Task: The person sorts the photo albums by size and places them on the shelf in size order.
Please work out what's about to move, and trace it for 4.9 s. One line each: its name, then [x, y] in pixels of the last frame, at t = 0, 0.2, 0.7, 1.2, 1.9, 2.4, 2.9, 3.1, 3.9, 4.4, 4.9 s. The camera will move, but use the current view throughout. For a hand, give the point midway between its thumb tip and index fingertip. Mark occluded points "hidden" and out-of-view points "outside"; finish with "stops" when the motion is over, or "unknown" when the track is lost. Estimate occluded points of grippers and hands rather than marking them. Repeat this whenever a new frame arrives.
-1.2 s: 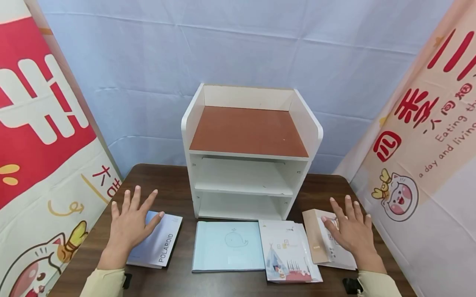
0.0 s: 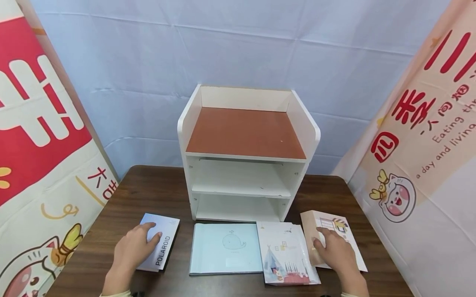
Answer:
left hand: [164, 229] [164, 233] [174, 241] [183, 246] [193, 256] [197, 259] [199, 261] [199, 262] [188, 257] stops
right hand: [321, 234] [317, 237] [302, 245] [285, 251] [266, 255] [260, 258] [254, 263] [254, 265] [251, 270] [249, 268] [251, 262]

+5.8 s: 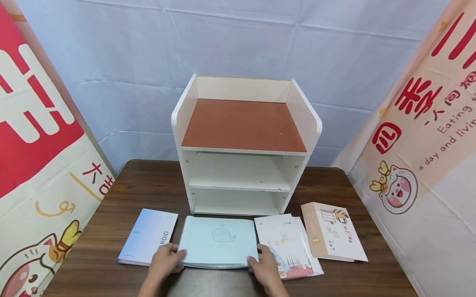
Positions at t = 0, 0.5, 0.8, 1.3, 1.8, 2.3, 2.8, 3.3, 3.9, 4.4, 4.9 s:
light blue whale photo album: [219, 242] [220, 242] [220, 242] [219, 242] [218, 242] [218, 237] [219, 231] [222, 223] [227, 211] [230, 196] [234, 185]
left hand: [187, 250] [188, 251] [187, 251] [188, 251] [186, 251] [184, 246] [183, 242] [185, 233] [187, 222] [186, 208] [183, 195]
right hand: [260, 250] [257, 250] [254, 253] [254, 251] [253, 251] [255, 248] [258, 241] [263, 234] [275, 221] [282, 210] [287, 201]

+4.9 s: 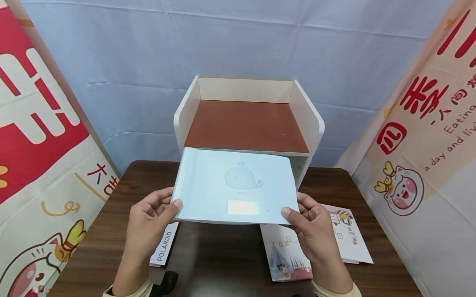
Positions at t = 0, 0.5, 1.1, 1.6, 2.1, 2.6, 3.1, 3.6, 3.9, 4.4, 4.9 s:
light blue whale photo album: [236, 186] [238, 170] [242, 147] [246, 131] [249, 121] [249, 121] [247, 122] [245, 126] stops
left hand: [185, 195] [184, 179] [190, 154] [198, 136] [205, 127] [212, 121] [212, 127] [216, 125] [219, 129] [217, 149] [214, 173]
right hand: [290, 202] [292, 187] [295, 160] [295, 139] [294, 127] [290, 126] [291, 125] [289, 129] [284, 134] [280, 153] [280, 175]

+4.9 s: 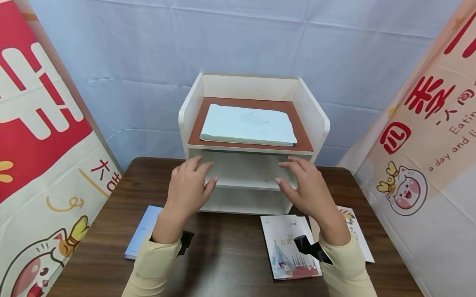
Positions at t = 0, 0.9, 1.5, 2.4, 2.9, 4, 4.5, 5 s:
left hand: [219, 171] [230, 202] [247, 221] [252, 226] [262, 240] [274, 253] [274, 254] [271, 250]
right hand: [285, 174] [293, 203] [297, 217] [307, 236] [315, 243] [319, 260] [316, 256] unknown

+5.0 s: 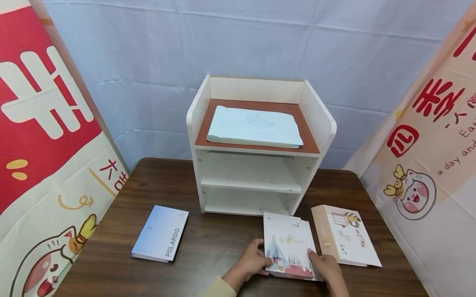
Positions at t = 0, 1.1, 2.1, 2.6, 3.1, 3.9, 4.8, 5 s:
white photo album with tent illustration: [290, 245] [286, 242] [267, 236] [261, 235] [257, 234] [249, 218] [241, 192] [240, 186]
left hand: [276, 252] [273, 251] [250, 243] [243, 244] [238, 244] [229, 228] [220, 205] [219, 199]

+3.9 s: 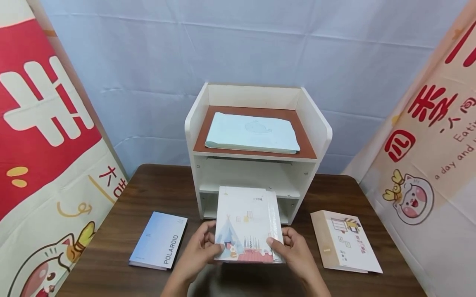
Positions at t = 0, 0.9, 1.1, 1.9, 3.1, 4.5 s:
white photo album with tent illustration: [248, 224] [239, 197] [238, 192] [232, 180] [226, 178] [226, 178]
left hand: [228, 234] [218, 211] [217, 205] [212, 188] [206, 186] [221, 209]
right hand: [276, 237] [265, 209] [264, 204] [260, 192] [251, 186] [254, 215]

